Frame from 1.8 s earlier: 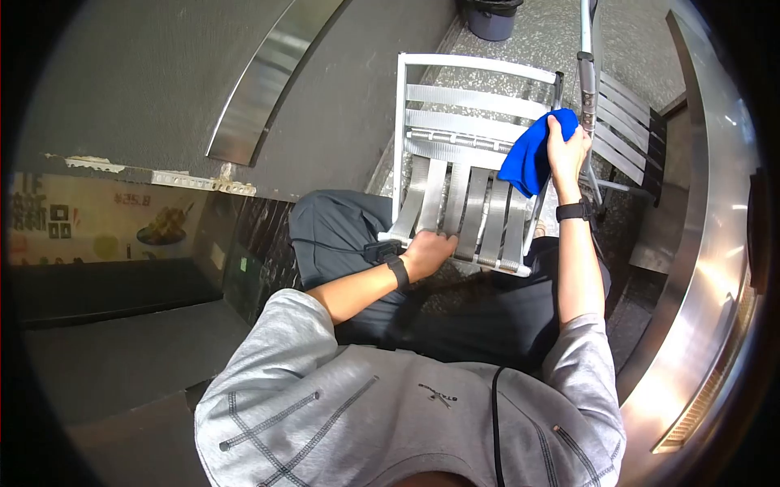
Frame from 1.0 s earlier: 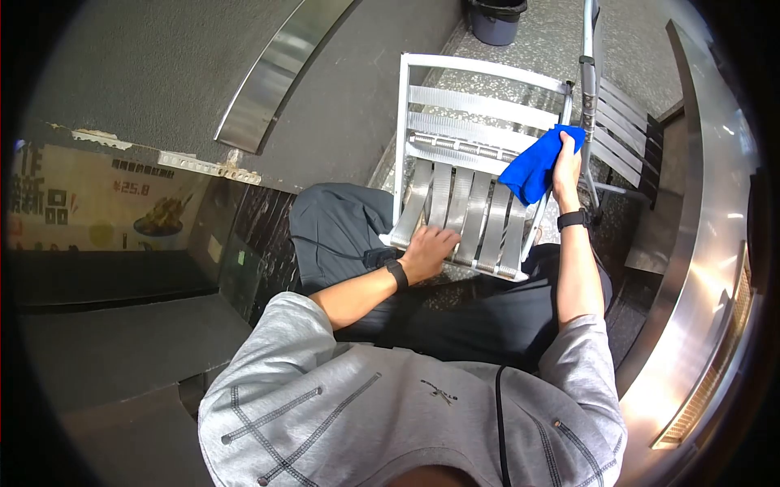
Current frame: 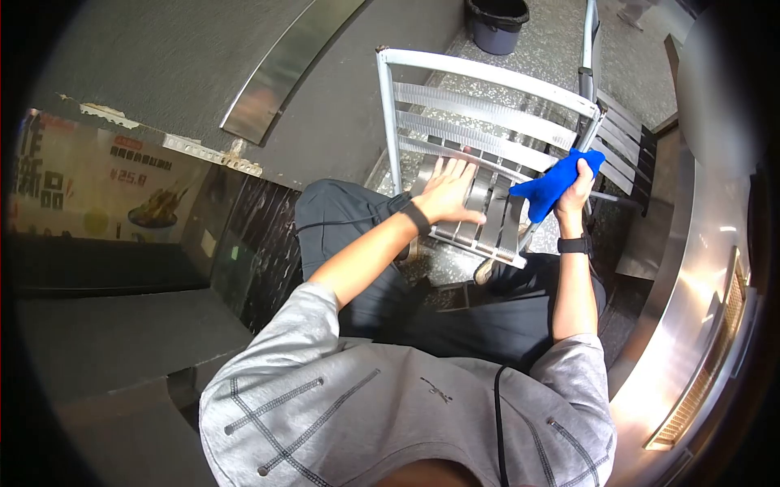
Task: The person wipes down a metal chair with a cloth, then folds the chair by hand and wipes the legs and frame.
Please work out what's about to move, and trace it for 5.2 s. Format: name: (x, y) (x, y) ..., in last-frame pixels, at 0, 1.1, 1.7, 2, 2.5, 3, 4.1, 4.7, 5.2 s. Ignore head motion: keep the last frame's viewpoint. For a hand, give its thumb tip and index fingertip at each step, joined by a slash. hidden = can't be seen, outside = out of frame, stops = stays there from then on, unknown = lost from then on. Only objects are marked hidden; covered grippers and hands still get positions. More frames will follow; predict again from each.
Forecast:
silver slatted metal folding chair: (480, 156) (472, 183) (466, 201) (459, 238) (468, 212) (470, 158) (468, 177) (469, 171) (455, 188)
blue cleaning cloth: (552, 184) (539, 188) (527, 193) (547, 178) (549, 190) (558, 185) (506, 218) (521, 224) (500, 235)
left hand: (482, 220)/(471, 160) (457, 284)/(470, 209) (443, 284)/(468, 232) (450, 271)/(472, 221) (466, 221)/(480, 189) (463, 165)/(459, 135) (475, 197)/(473, 180) (439, 211)/(450, 177) (450, 193)/(437, 176)
right hand: (579, 158)/(566, 154) (562, 155)/(559, 159) (546, 164)/(553, 172) (568, 154)/(579, 156) (544, 166)/(547, 161) (563, 156)/(563, 162) (487, 202)/(484, 202) (507, 227)/(513, 222) (497, 247)/(501, 228)

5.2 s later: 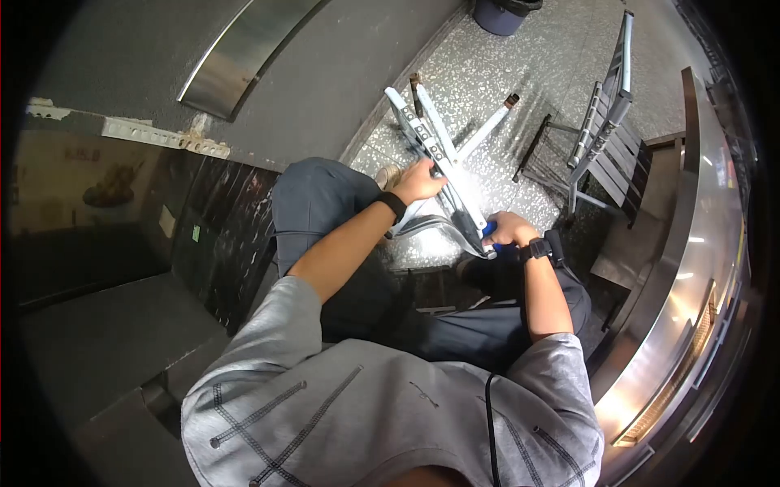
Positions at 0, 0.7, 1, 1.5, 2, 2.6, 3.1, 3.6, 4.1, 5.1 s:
silver slatted metal folding chair: (448, 177) (453, 178) (447, 174) (464, 174) (471, 172) (485, 175) (483, 165) (488, 161) (484, 167) (485, 160)
blue cleaning cloth: (490, 231) (501, 156) (460, 159) (502, 168) (516, 143) (458, 111) (498, 96) (487, 101) (494, 128) (492, 122)
left hand: (445, 183)/(429, 161) (441, 177)/(443, 156) (436, 177)/(440, 156) (439, 188)/(441, 168) (447, 166)/(451, 133) (443, 85)/(445, 84) (503, 95)/(491, 88) (487, 86)/(464, 94) (494, 111)/(477, 125) (492, 84)/(477, 92)
right hand: (487, 245)/(491, 223) (490, 155)/(496, 132) (460, 164)/(454, 139) (499, 164)/(506, 142) (507, 136)/(528, 126) (512, 135)/(525, 134) (500, 177)/(503, 189) (497, 177)/(504, 190) (495, 179)/(506, 187) (496, 174)/(507, 184)

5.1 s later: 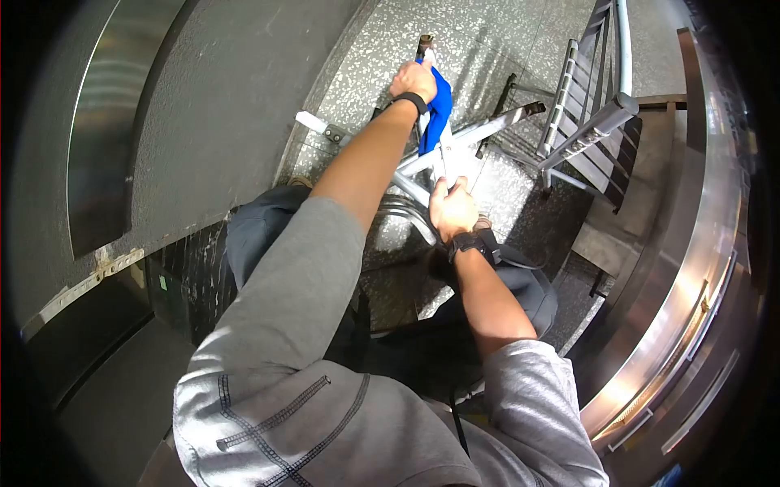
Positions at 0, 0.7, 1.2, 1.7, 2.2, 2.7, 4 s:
silver slatted metal folding chair: (429, 161) (420, 171) (403, 220) (412, 206) (413, 214) (410, 212) (413, 208)
blue cleaning cloth: (436, 107) (434, 141) (419, 193) (400, 135) (408, 169) (402, 152) (406, 173)
left hand: (430, 60)/(414, 71) (437, 116)/(419, 124) (415, 164)/(398, 176) (404, 112)/(382, 119) (411, 132)/(388, 141) (413, 131)/(388, 135) (418, 139)/(395, 141)
right hand: (443, 179)/(460, 184) (439, 181)/(454, 188) (429, 230)/(445, 233) (432, 227)/(444, 234) stops

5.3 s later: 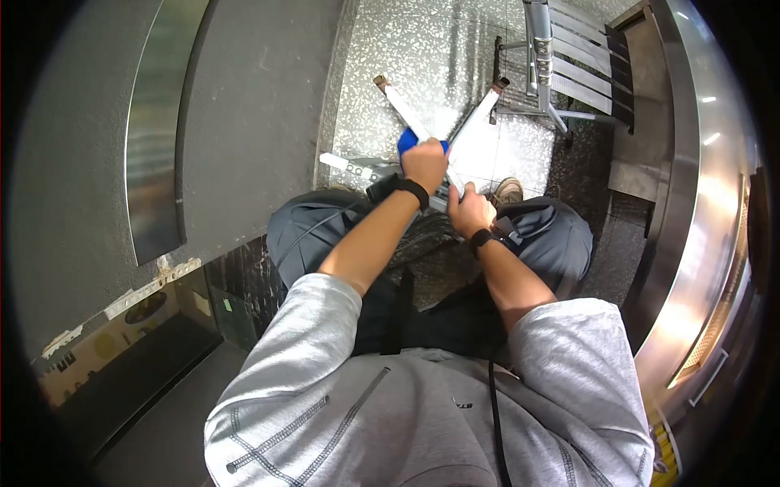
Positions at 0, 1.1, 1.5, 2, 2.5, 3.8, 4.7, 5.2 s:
silver slatted metal folding chair: (439, 177) (431, 182) (427, 182) (425, 181) (435, 168) (432, 162) (418, 174) (426, 167)
blue cleaning cloth: (412, 142) (427, 127) (429, 94) (448, 98) (480, 100) (488, 92) (454, 129) (444, 138)
left hand: (451, 150)/(434, 152) (415, 84)/(412, 93) (443, 100)/(422, 94) (459, 145)/(453, 124) (420, 198)/(431, 159) (419, 191)/(431, 159) (431, 179)/(432, 163) (434, 178)/(433, 164)
right hand: (453, 189)/(467, 193) (452, 188)/(466, 192) (453, 185)/(471, 183) (455, 98)/(457, 92) (487, 123)/(477, 92) (492, 124)/(487, 95) (469, 122)/(468, 111) (462, 140)/(452, 126)

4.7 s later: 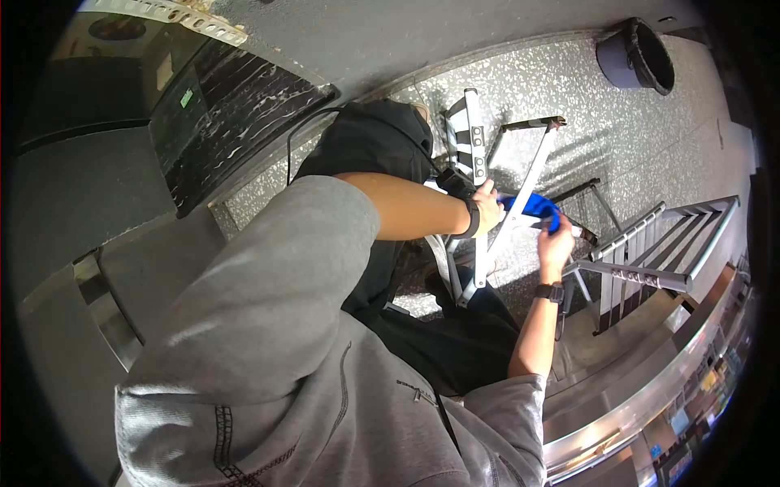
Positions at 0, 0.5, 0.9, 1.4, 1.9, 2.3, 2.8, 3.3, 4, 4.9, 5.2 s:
silver slatted metal folding chair: (490, 207) (498, 210) (500, 214) (495, 212) (493, 220) (491, 220) (494, 205) (507, 211) (501, 208) stops
blue cleaning cloth: (535, 208) (526, 206) (559, 211) (562, 212) (552, 230) (568, 221) (563, 221) (561, 225) (551, 224) (563, 224) (529, 231)
left hand: (485, 216)/(496, 205) (487, 218)/(495, 206) (481, 218)/(498, 205) (476, 210)/(492, 199) (541, 389)/(550, 379) (514, 401)/(529, 386) (539, 306)/(563, 294) (477, 220)/(491, 211) (471, 217)/(486, 208) stops
right hand: (549, 219)/(557, 213) (533, 223)/(540, 208) (540, 231)/(551, 216) (554, 231)/(561, 221) (554, 249)/(561, 241) (563, 228)/(582, 229) (570, 231)/(577, 233) (584, 224)/(567, 230) (571, 223)/(559, 233) (580, 224)/(565, 231) (546, 214)/(540, 225)

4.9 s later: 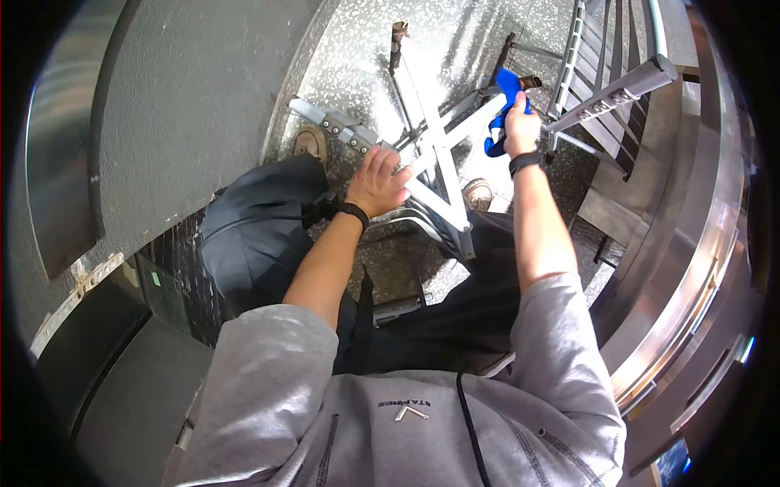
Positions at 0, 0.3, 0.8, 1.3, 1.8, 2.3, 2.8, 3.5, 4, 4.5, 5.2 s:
silver slatted metal folding chair: (422, 158) (423, 158) (424, 167) (428, 168) (437, 171) (423, 157) (423, 158) (421, 157) (427, 156) (422, 154) (424, 149)
blue cleaning cloth: (503, 107) (463, 151) (457, 159) (494, 170) (358, 161) (306, 119) (302, 112) (316, 136) (305, 103) (359, 158) (351, 176)
left hand: (404, 189)/(410, 171) (404, 191)/(409, 171) (403, 189)/(409, 170) (410, 193)/(409, 164) (366, 128)/(346, 106) (309, 97)/(293, 101) (313, 94)/(299, 96) (327, 112)/(315, 111) (302, 89)/(292, 87) (365, 128)/(350, 123) (355, 149)/(344, 147)
right hand: (517, 93)/(513, 111) (461, 123)/(471, 134) (449, 135)/(466, 141) (491, 139)/(495, 146) (375, 153)/(374, 137) (389, 177)/(402, 156) (392, 174)/(403, 161) stops

